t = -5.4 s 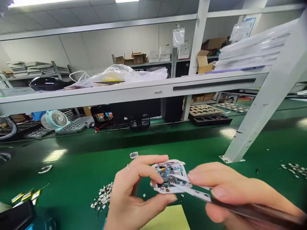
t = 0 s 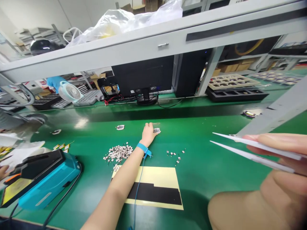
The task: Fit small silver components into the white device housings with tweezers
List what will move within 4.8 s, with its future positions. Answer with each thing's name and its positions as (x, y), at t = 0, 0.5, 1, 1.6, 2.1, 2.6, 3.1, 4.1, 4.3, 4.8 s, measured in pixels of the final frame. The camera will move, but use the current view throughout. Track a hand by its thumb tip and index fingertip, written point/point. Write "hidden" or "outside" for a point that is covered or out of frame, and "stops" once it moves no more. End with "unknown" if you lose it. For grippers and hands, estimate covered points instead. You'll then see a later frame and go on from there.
metal tweezers with white tips: hidden hidden (274, 141) (159, 189) (149, 197) (175, 159) (170, 161) (172, 159) (179, 155) (161, 176)
white device housing with circuit board: (156, 131) (158, 127) (149, 132) stops
small silver component: hidden hidden hidden hidden (160, 158) (161, 161) (161, 164) (161, 167) hidden hidden
left hand: (158, 133)/(154, 125) (158, 130)/(156, 122) (147, 149)/(152, 150) (160, 161)/(164, 157) (161, 160)/(163, 160) (161, 163)/(163, 158) (161, 167)/(162, 159) (163, 170)/(166, 160) (146, 162)/(153, 157) (132, 162)/(136, 163)

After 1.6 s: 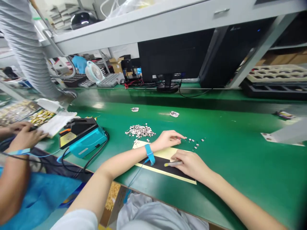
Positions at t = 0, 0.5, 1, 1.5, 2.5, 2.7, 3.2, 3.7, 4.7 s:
metal tweezers with white tips: (175, 164) (164, 168) (195, 142) (189, 143) (192, 142) (199, 140) (177, 154) (164, 165) (186, 146)
small silver component: hidden (178, 139) (179, 142) (179, 144) (179, 146) hidden hidden hidden hidden
small silver component: hidden hidden hidden hidden hidden hidden hidden (176, 142) (177, 149)
left hand: (179, 142)/(183, 139) (179, 142)/(181, 141) (179, 144)/(182, 140) (179, 146)/(182, 140) (181, 149)/(185, 142) (165, 140)/(172, 137) (152, 138)/(154, 140) (175, 143)/(178, 144) (176, 152)/(180, 143)
right hand: (171, 163)/(171, 162) (174, 164)/(170, 164) (182, 145)/(182, 147) (181, 145)/(180, 148) (181, 147)/(185, 148) (193, 144)/(196, 147) (179, 156)/(177, 156) (172, 164)/(168, 162) (178, 151)/(179, 154)

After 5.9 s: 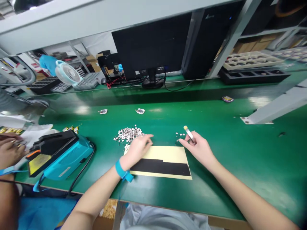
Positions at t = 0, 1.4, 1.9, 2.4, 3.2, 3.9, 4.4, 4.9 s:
metal tweezers with white tips: (189, 134) (162, 167) (170, 163) (180, 158) (191, 141) (211, 137) (190, 148) (185, 144)
small silver component: hidden (170, 137) (172, 139) (173, 141) (172, 136) (174, 141) (178, 146) (177, 146)
left hand: (151, 144)/(154, 138) (170, 137)/(166, 136) unknown
right hand: (179, 141)/(186, 144) (167, 168)/(164, 163) unknown

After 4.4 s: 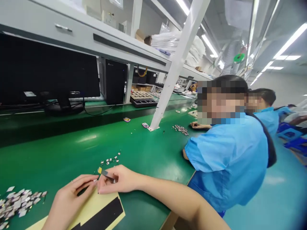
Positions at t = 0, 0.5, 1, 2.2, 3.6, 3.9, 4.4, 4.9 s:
metal tweezers with white tips: (108, 175) (102, 173) (105, 173) (106, 173) (102, 211) (104, 198) (86, 226) outside
small silver component: hidden hidden hidden hidden hidden (78, 182) (83, 178) (84, 177)
left hand: (100, 182)/(97, 180) (97, 187)/(95, 175) (97, 186)/(99, 178) (97, 188)/(97, 178) (45, 191)/(45, 197) (76, 183)/(76, 184) (82, 181)/(84, 177) (82, 181)/(86, 177)
right hand: (97, 196)/(101, 189) (98, 187)/(101, 184) (96, 185)/(101, 187) (97, 184)/(101, 186) (94, 222)/(105, 209) (100, 211)/(105, 200) (93, 223)/(91, 213) (94, 226)/(92, 221)

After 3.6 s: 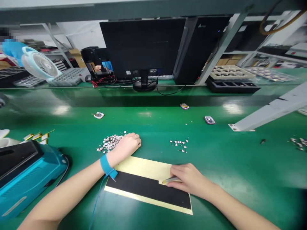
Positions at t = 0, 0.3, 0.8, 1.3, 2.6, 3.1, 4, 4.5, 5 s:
metal tweezers with white tips: (172, 180) (174, 172) (161, 180) (159, 182) (177, 152) (176, 151) (198, 119) (186, 143) (190, 147)
white device housing with purple rim: (210, 119) (210, 119) (210, 119) (210, 119) (210, 119) (210, 119) (190, 118) (178, 142) (164, 151)
small silver component: hidden (160, 150) (161, 148) (162, 148) (165, 156) (165, 156) hidden hidden hidden
left hand: (139, 143)/(139, 146) (159, 150)/(158, 150) (162, 151)/(161, 147) (162, 151)/(163, 148) (166, 158)/(167, 154) (166, 158)/(167, 154) (166, 159)/(165, 137) (169, 154)/(170, 140) (160, 143)/(168, 145)
right hand: (167, 183)/(173, 180) (172, 179)/(175, 174) (166, 182)/(164, 175) (165, 184)/(164, 179) (166, 157)/(168, 160) (164, 158)/(169, 161) (189, 123)/(196, 122) (176, 144)/(179, 141) (184, 153)/(191, 163)

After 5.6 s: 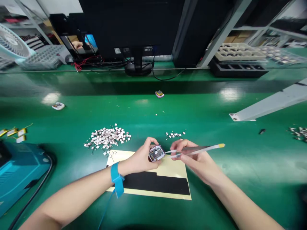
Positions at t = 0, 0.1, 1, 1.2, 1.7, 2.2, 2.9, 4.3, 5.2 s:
metal tweezers with white tips: (195, 150) (194, 157) (188, 159) (187, 160) (198, 160) (193, 161) (198, 171) stops
left hand: (159, 162)/(159, 147) (157, 164)/(159, 150) (164, 162)/(166, 146) (165, 162)/(165, 148) (164, 161)/(158, 158) (164, 164)/(160, 154) (164, 166)/(160, 160) (164, 169)/(160, 161) (162, 170)/(160, 155)
right hand: (179, 155)/(178, 154) (174, 161)/(174, 158) (168, 161)/(168, 159) (169, 161)/(169, 160) (174, 161)/(174, 157) (170, 163)/(171, 158) (173, 167)/(174, 165) (175, 172)/(173, 170) (175, 170)/(174, 172)

